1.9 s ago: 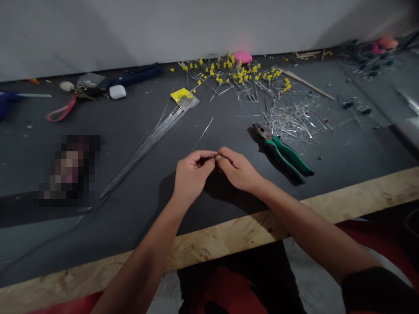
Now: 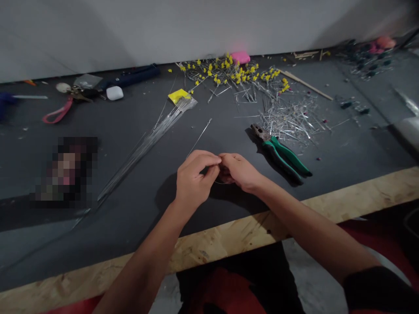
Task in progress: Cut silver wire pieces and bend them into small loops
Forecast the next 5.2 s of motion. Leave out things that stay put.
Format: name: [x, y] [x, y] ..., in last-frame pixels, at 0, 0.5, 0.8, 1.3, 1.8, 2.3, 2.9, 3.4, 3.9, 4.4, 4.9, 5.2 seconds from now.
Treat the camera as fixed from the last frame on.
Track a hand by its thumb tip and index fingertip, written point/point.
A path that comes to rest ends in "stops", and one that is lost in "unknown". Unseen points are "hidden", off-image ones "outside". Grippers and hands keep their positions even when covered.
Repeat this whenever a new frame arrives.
left hand: [214, 164]/[222, 164] [223, 167]/[223, 154] [227, 172]/[224, 160] [228, 174]/[226, 155] [223, 168]/[222, 159] [220, 167]/[217, 164] [221, 168]/[218, 161] [217, 166]/[218, 159] [217, 163]/[216, 158] [211, 164]/[213, 158] [209, 167]/[215, 168] [209, 169]/[216, 169]
right hand: [219, 161]/[225, 167] [224, 157]/[232, 165] [224, 158]/[231, 165] [223, 160]/[227, 164] [223, 159]/[230, 165] [220, 163]/[222, 173] [221, 157]/[226, 169] [224, 156]/[229, 168] [227, 155]/[229, 168] [222, 160]/[216, 168] [222, 165]/[212, 163] [223, 165]/[212, 162]

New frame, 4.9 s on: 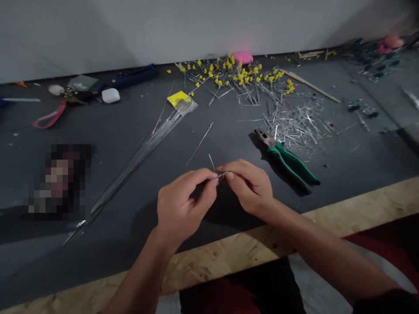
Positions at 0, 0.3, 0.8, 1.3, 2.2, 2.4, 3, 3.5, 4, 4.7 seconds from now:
left hand: [212, 181]/[219, 181] [212, 182]/[219, 183] [213, 183]/[217, 178] [212, 180]/[215, 176] [209, 176]/[214, 176] [212, 178]/[216, 178] [217, 178]/[217, 170] stops
right hand: [226, 178]/[215, 175] [227, 177]/[216, 175] [227, 177]/[218, 176] [225, 177]/[215, 179] [223, 177]/[217, 172] [223, 177]/[217, 173] [230, 169]/[225, 169] [229, 171]/[225, 169] [225, 174]/[221, 171] [222, 174]/[218, 172]

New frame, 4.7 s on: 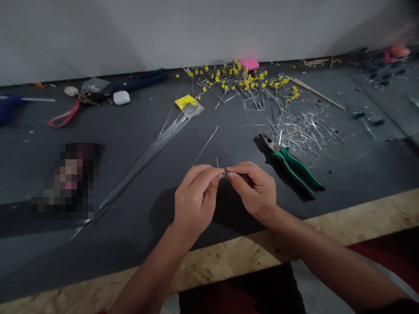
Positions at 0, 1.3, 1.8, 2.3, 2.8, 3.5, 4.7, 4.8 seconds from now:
green-handled pliers: [287, 161] [287, 161] [287, 161] [287, 161] [287, 161] [287, 161] [295, 275] [292, 276]
bent silver wire piece: [222, 172] [220, 172] [219, 173] [219, 175] [218, 174] [208, 168] [227, 192] [231, 196]
left hand: [216, 178]/[223, 172] [216, 178]/[222, 177] [217, 179]/[222, 180] [217, 180]/[220, 182] [216, 178]/[220, 181] [204, 173]/[206, 170] [224, 201]/[230, 203] [228, 203]/[232, 208]
right hand: [228, 176]/[224, 173] [225, 176]/[224, 175] [225, 178]/[226, 177] [227, 180]/[225, 181] [226, 179]/[224, 179] [299, 140]/[297, 139] outside/[278, 270] outside/[272, 272]

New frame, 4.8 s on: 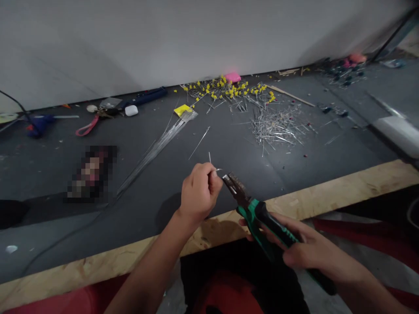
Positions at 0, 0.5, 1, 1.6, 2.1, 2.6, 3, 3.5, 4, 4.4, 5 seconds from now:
green-handled pliers: [259, 219] [251, 225] [246, 224] [240, 221] [239, 213] [239, 210] [234, 199] [224, 194] [224, 195] [237, 193] [238, 207]
bent silver wire piece: [214, 168] [217, 174] [214, 174] [213, 174] [214, 171] [211, 171] [209, 163] [194, 163] [194, 161] [212, 152] [212, 163]
left hand: [212, 173]/[215, 177] [217, 179]/[217, 184] [213, 179]/[215, 185] [210, 179]/[213, 182] [212, 177]/[216, 173] [211, 176]/[209, 164] [213, 185]/[215, 179] [239, 193]/[225, 183] [237, 189]/[224, 185] [205, 178]/[203, 171] [207, 158]/[211, 159]
right hand: [282, 261]/[250, 226] [264, 265]/[237, 226] [258, 262]/[243, 241] [245, 255]/[234, 236] [244, 248]/[235, 228] [243, 243]/[232, 224] [235, 228]/[226, 212] [222, 212]/[219, 193] [220, 212]/[211, 191] [234, 214]/[229, 210] [246, 238]/[232, 225]

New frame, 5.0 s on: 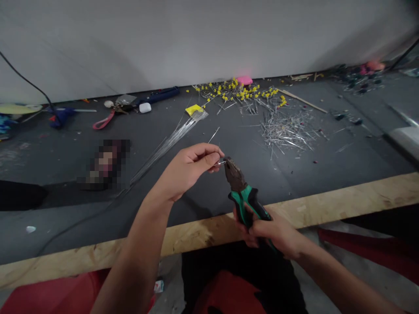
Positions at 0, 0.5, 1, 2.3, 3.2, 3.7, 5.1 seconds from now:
green-handled pliers: [247, 206] [245, 206] [243, 202] [241, 198] [242, 198] [244, 201] [243, 207]
left hand: [220, 156]/[222, 157] [214, 161]/[226, 165] [223, 160]/[222, 148] [228, 166]/[218, 162] [232, 176]/[233, 168] [230, 178]/[228, 160] [227, 172]/[230, 161]
right hand: [253, 237]/[239, 223] [253, 236]/[243, 227] [247, 233]/[238, 223] [240, 222]/[237, 215] [237, 220]/[238, 214] [240, 223]/[237, 216] [244, 235]/[240, 225]

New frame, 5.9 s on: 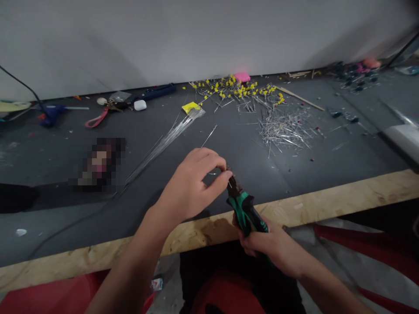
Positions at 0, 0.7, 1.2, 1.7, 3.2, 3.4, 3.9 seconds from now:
green-handled pliers: [245, 212] [243, 211] [244, 221] [250, 216] [249, 217] [250, 217] [249, 228]
left hand: [224, 173]/[225, 174] [225, 173]/[228, 163] [214, 179]/[227, 174] [213, 177]/[217, 161] [223, 170]/[221, 171] [219, 172]/[222, 170] [210, 179]/[211, 173]
right hand: [247, 244]/[239, 233] [241, 253]/[230, 236] [252, 275]/[233, 242] [265, 266]/[241, 242] [256, 264]/[236, 238] [260, 264]/[240, 239] [274, 294]/[241, 260]

